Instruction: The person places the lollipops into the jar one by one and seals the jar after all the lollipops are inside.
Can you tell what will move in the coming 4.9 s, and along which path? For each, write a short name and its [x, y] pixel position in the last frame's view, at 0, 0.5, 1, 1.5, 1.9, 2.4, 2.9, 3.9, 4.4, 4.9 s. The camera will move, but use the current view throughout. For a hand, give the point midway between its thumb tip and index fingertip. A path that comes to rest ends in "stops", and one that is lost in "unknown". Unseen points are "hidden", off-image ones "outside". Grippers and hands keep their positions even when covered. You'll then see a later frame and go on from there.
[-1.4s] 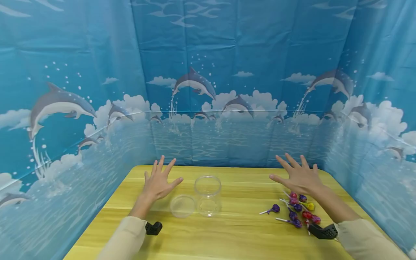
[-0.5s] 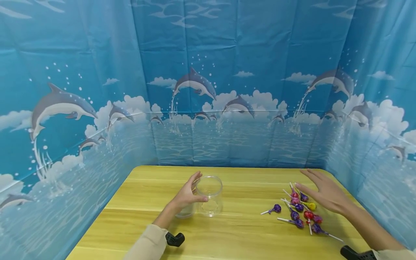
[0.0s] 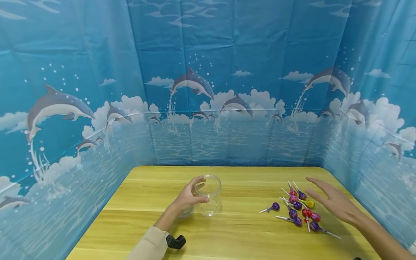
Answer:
purple lollipop: [315, 226] [315, 226] [315, 226] [314, 220] [302, 198] [270, 178] [233, 169] [198, 191] [199, 194] [202, 194]
right hand: [313, 183] [322, 210] [327, 231] [328, 223] [318, 202] [285, 180] [248, 170] [208, 189] stops

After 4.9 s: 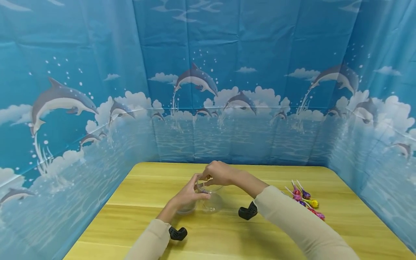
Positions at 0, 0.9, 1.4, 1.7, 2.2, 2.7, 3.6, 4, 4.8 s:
red lollipop: [311, 213] [311, 213] [311, 213] [311, 213] [311, 213] [311, 213] [312, 213] [307, 212] [300, 193]
right hand: [210, 186] [233, 175] [251, 174] [263, 174] [281, 180] [300, 197] [319, 228] [321, 224] [316, 201]

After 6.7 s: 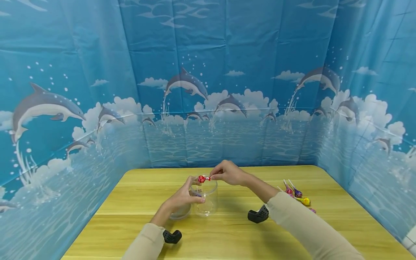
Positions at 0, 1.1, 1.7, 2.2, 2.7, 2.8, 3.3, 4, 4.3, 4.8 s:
red lollipop: [202, 179] [198, 203] [201, 206] stops
right hand: [216, 178] [206, 191] [202, 188] [214, 183] [233, 179] [238, 179] [258, 181] [286, 193] [301, 200] [307, 208]

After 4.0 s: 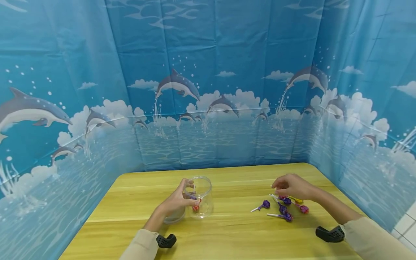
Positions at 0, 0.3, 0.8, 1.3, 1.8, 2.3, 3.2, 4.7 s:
pink lollipop: [304, 209] [304, 209] [304, 209] [303, 208] [294, 197] [279, 187] [239, 173] [189, 193]
right hand: [279, 192] [293, 198] [300, 205] [301, 202] [300, 192] [287, 183] [248, 168] [195, 187]

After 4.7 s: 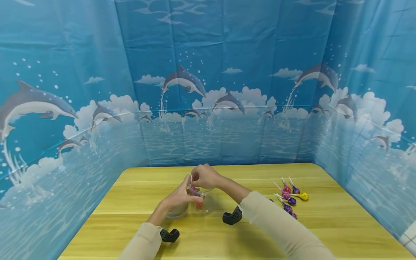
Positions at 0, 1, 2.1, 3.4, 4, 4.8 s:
pink lollipop: [193, 190] [196, 199] stops
purple lollipop: [296, 191] [296, 191] [296, 191] [296, 191] [297, 191] [286, 181]
right hand: [199, 184] [203, 181] [242, 171] [294, 177] [298, 180] [294, 171]

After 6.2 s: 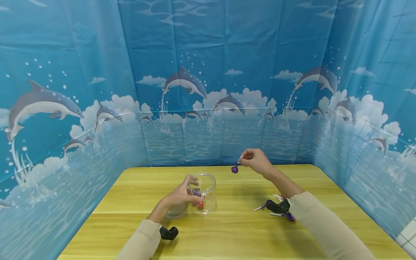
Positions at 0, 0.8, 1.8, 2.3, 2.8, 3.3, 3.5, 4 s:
purple lollipop: [235, 169] [208, 176] [196, 193] [196, 203] stops
right hand: [246, 161] [217, 167] [200, 185] [204, 181] [223, 177] [251, 176] [261, 177] [285, 184]

